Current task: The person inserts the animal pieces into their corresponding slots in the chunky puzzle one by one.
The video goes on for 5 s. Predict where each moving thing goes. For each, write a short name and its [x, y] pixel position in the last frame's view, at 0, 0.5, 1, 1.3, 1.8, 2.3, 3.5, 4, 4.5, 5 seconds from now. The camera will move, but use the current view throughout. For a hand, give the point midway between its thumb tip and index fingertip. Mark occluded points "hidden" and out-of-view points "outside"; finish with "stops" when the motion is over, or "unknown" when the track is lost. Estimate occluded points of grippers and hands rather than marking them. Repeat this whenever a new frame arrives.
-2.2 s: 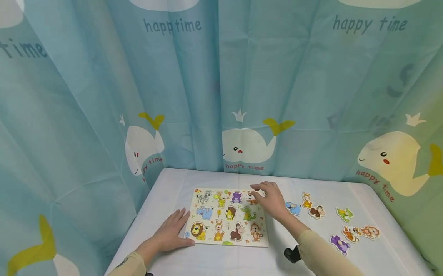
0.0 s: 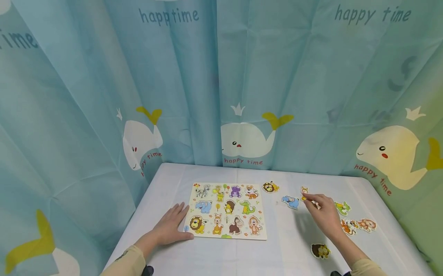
purple hippo puzzle piece: [336, 237] [336, 237] [336, 237] [336, 237] [334, 235] [334, 234] [327, 232] [327, 232] [322, 225] [303, 213]
right hand: [305, 198] [314, 204] [332, 217] [336, 228] [337, 237] [337, 238] [331, 233] [331, 234] [324, 227] [304, 213]

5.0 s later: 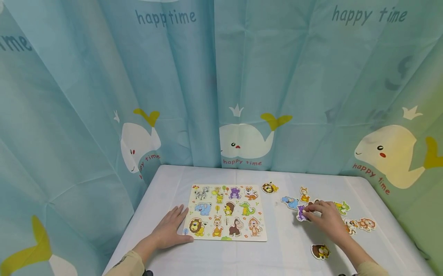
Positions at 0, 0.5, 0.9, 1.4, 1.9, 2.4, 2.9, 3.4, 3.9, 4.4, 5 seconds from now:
purple hippo puzzle piece: [302, 213] [285, 204] [275, 202] [262, 199] [251, 196] [243, 195] [238, 194] [235, 194] stops
right hand: [304, 214] [286, 205] [276, 202] [263, 199] [252, 197] [244, 195] [241, 194] [238, 193] stops

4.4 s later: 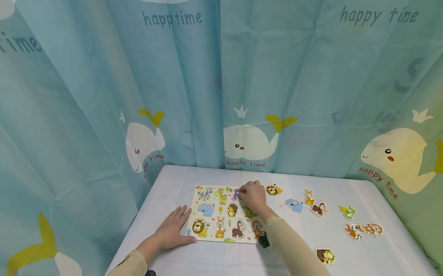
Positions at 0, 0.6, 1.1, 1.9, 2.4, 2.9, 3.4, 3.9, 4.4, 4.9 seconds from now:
right hand: [238, 194] [238, 194] [238, 195] [240, 195] [244, 190] [255, 186] [267, 188] [291, 192] [321, 201] [345, 214]

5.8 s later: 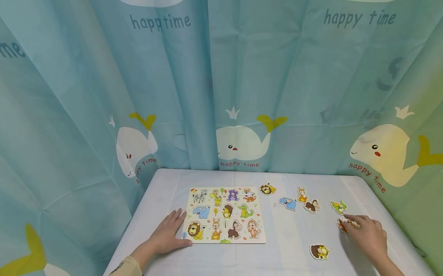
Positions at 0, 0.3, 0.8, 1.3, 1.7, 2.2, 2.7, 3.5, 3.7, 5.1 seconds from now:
orange tiger puzzle piece: [346, 225] [346, 226] [346, 226] [346, 225] [346, 225] [346, 224] [347, 225] [343, 224] [336, 218] [288, 198]
right hand: [345, 219] [347, 221] [350, 225] [348, 225] [347, 225] [348, 225] [348, 226] [347, 224] [340, 219] [288, 199]

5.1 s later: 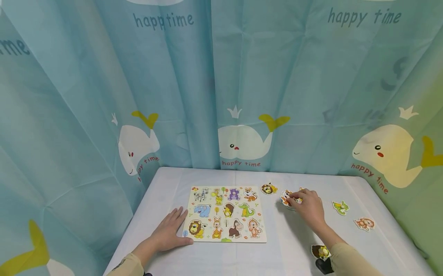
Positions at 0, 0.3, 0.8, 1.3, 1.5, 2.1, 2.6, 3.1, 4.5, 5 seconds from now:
orange tiger puzzle piece: [289, 199] [276, 196] [262, 194] [252, 195] stops
right hand: [290, 199] [278, 197] [264, 195] [255, 196] [252, 197] stops

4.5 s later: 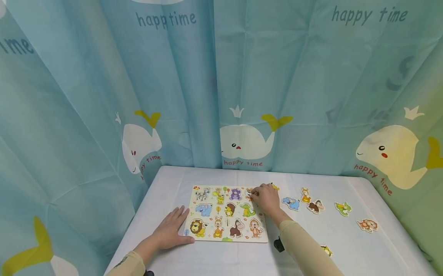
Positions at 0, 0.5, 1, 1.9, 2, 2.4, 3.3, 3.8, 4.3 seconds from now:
right hand: [251, 196] [251, 196] [255, 192] [284, 189] [287, 190] [295, 194] [304, 202] [306, 207] [304, 210]

